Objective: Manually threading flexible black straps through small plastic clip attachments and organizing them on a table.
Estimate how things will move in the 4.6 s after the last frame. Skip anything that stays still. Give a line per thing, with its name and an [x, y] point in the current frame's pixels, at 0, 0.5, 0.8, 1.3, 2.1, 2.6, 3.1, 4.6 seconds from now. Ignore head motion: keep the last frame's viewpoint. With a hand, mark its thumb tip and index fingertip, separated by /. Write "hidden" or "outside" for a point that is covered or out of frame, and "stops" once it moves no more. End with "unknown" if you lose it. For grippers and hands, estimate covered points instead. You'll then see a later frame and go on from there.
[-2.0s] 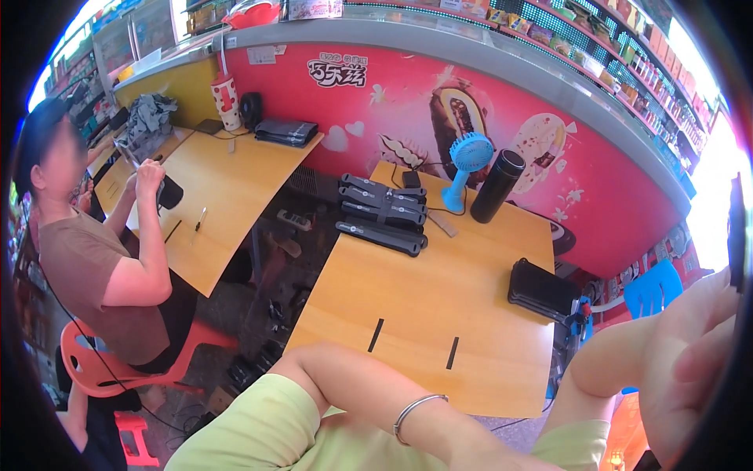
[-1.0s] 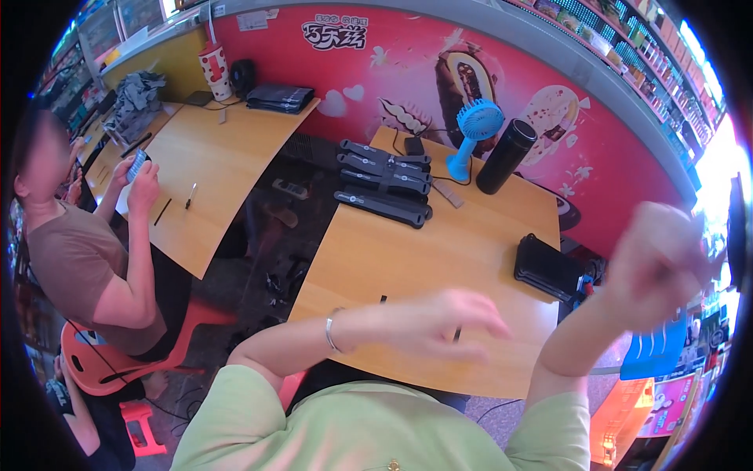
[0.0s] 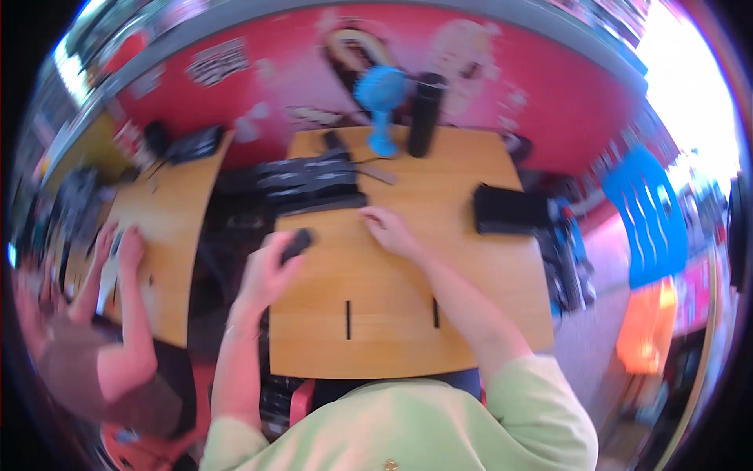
bundle of black straps: [292, 247] [323, 301] [392, 295] [393, 285] [407, 279] [425, 264] [445, 249] [445, 249]
left hand: [302, 257]/[299, 235] [338, 318]/[347, 304] [378, 320]/[397, 316] [385, 321]/[372, 280] [403, 279]/[394, 252] [482, 230]/[482, 175] [484, 227]/[493, 171] [476, 227]/[480, 167]
right hand: [371, 220]/[365, 212] [478, 282]/[472, 271] [508, 250]/[507, 238] [509, 246]/[507, 238] [499, 226]/[498, 213] [520, 225]/[516, 174] [548, 234]/[542, 185] [494, 225]/[488, 179]

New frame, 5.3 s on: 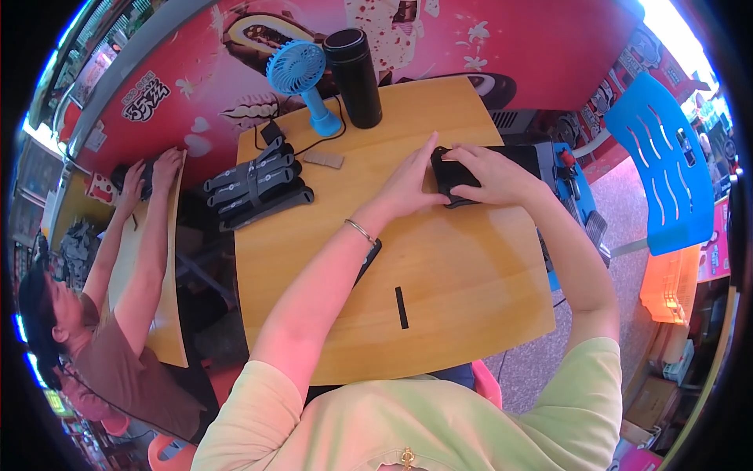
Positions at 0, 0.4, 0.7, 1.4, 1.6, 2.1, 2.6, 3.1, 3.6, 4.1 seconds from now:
bundle of black straps: [364, 264] [364, 264] [364, 264] [364, 264] [364, 264] [364, 264] [364, 264] [308, 310] [289, 405] [265, 382]
thin wooden stick: [487, 162] [485, 165] [477, 171] [480, 180] [484, 168] [483, 162] [479, 178] [392, 281] hidden hidden
left hand: [450, 200]/[438, 131] [448, 200]/[436, 133] [448, 199]/[436, 134] [447, 203]/[435, 135] [444, 186]/[423, 137] [436, 163]/[444, 168] [406, 205]/[390, 177] [346, 293]/[329, 286] [344, 346]/[330, 333] [321, 343]/[354, 334]
right hand: [464, 190]/[453, 156] [471, 194]/[457, 165] [467, 189]/[453, 169] [464, 197]/[452, 178] [460, 187]/[457, 157] [455, 195]/[455, 150] [478, 190]/[474, 165] [397, 288]/[390, 273] [346, 327]/[342, 314] [351, 292]/[340, 270]

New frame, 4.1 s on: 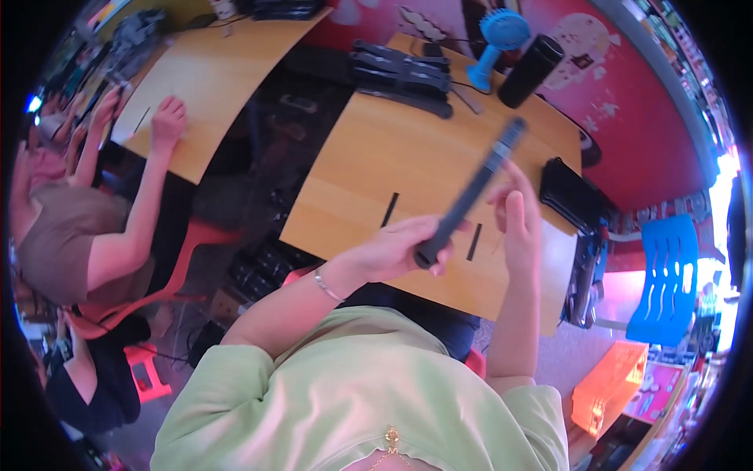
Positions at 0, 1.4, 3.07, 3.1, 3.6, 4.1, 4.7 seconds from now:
bundle of black straps: [473, 192] [368, 169] [426, 201] [422, 194] [450, 188] [473, 195] [391, 254]
single black strap: hidden hidden [450, 220] [445, 221] [455, 218] [449, 244] [509, 282]
left hand: [439, 217]/[469, 227] [418, 210]/[413, 191] [406, 272]/[425, 244] [408, 266]/[426, 239] [413, 217]/[427, 223] [432, 241]/[436, 234] [361, 246]/[368, 232]
right hand: [515, 185]/[500, 169] [445, 242]/[446, 228] [489, 213]/[490, 199] [483, 220]/[485, 204] [467, 244]/[480, 220] [440, 234]/[439, 228] [536, 286]/[539, 282]

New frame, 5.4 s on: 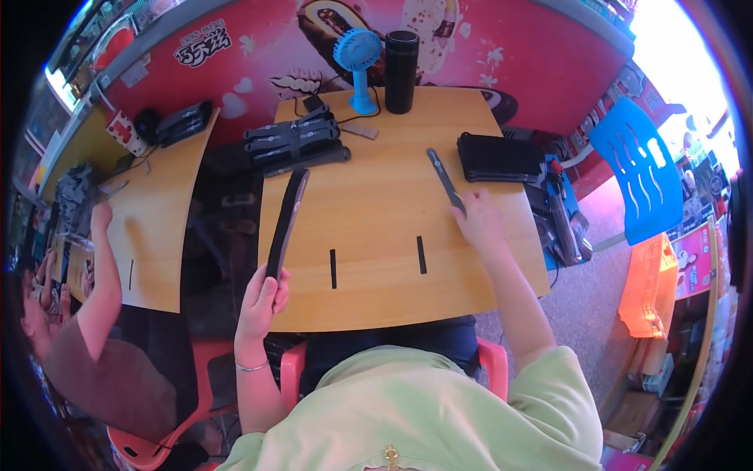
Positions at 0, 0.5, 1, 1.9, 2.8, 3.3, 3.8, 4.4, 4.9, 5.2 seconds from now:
bundle of black straps: [286, 224] [297, 227] [307, 229] [280, 241] [290, 291] [268, 272] [291, 300] [267, 273] [280, 296] [263, 267]
thin wooden stick: hidden hidden [428, 213] [373, 254] [366, 254] [367, 246] [362, 251] [355, 242] [354, 246] hidden
right hand: [460, 206]/[470, 193] [461, 205]/[467, 189] [437, 215]/[437, 204] [382, 257]/[382, 249] [378, 256]/[375, 253] [385, 253]/[370, 240] [374, 257]/[366, 244] [374, 246]/[365, 239] [363, 247]/[356, 232] [366, 244]/[351, 223]

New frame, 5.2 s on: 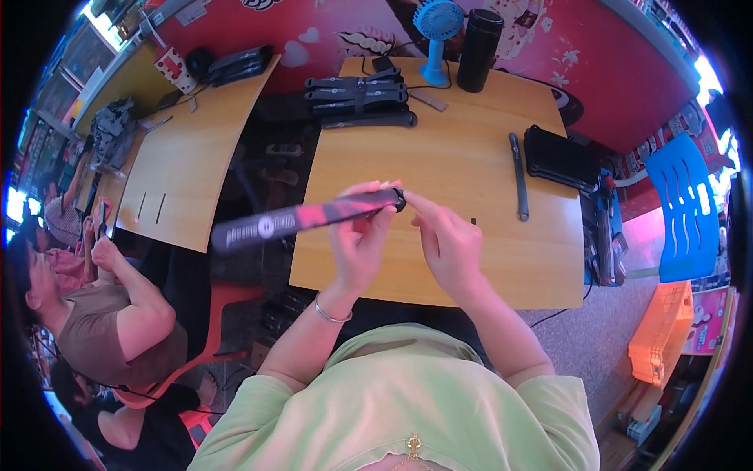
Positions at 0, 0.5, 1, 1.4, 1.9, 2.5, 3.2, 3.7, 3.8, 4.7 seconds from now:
bundle of black straps: [311, 218] [302, 228] [322, 164] [353, 172] [356, 168] [421, 219] [408, 219] [362, 248] [350, 232] [371, 203]
thin wooden stick: hidden hidden hidden [428, 228] [442, 220] hidden hidden hidden hidden hidden
single black strap: hidden hidden hidden hidden hidden [444, 236] [443, 205] [515, 134] [497, 115] [493, 170]
left hand: [395, 207]/[380, 181] [398, 207]/[377, 177] [393, 217]/[385, 166] [405, 223]/[404, 184] [415, 225]/[407, 182] [416, 299]/[428, 276] [374, 242]/[392, 260] [328, 265]/[343, 282] [320, 256]/[338, 274] [353, 232]/[377, 246]
right hand: [425, 213]/[417, 188] [411, 219]/[402, 185] [426, 219]/[406, 197] [434, 228]/[423, 206] [421, 232]/[420, 212] [452, 215]/[447, 212] [458, 187]/[450, 181] [557, 96]/[552, 90] [551, 104]/[549, 95] [498, 185]/[498, 168]

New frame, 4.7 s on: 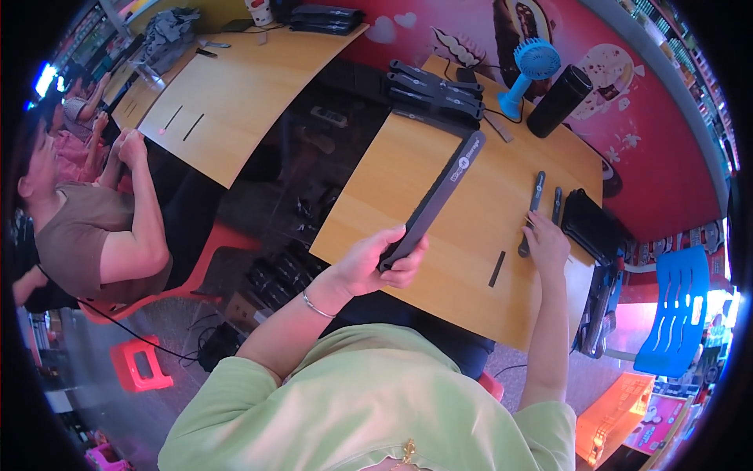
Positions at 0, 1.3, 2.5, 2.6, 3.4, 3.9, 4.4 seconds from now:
bundle of black straps: [433, 203] [369, 175] [366, 150] [354, 151] [394, 173] [425, 170] [443, 240]
single black strap: hidden hidden hidden hidden hidden [453, 234] [477, 235]
left hand: [404, 224]/[424, 245] [440, 221]/[431, 182] [430, 204]/[421, 160] [434, 203]/[413, 151] [435, 234]/[432, 188] [445, 251]/[453, 210] [417, 251]/[420, 267]
right hand: [531, 227]/[536, 212] [461, 249]/[468, 245] [444, 224]/[445, 201] [441, 222]/[442, 199] [446, 243]/[455, 222] [479, 225]/[482, 224] [520, 220]/[517, 211]

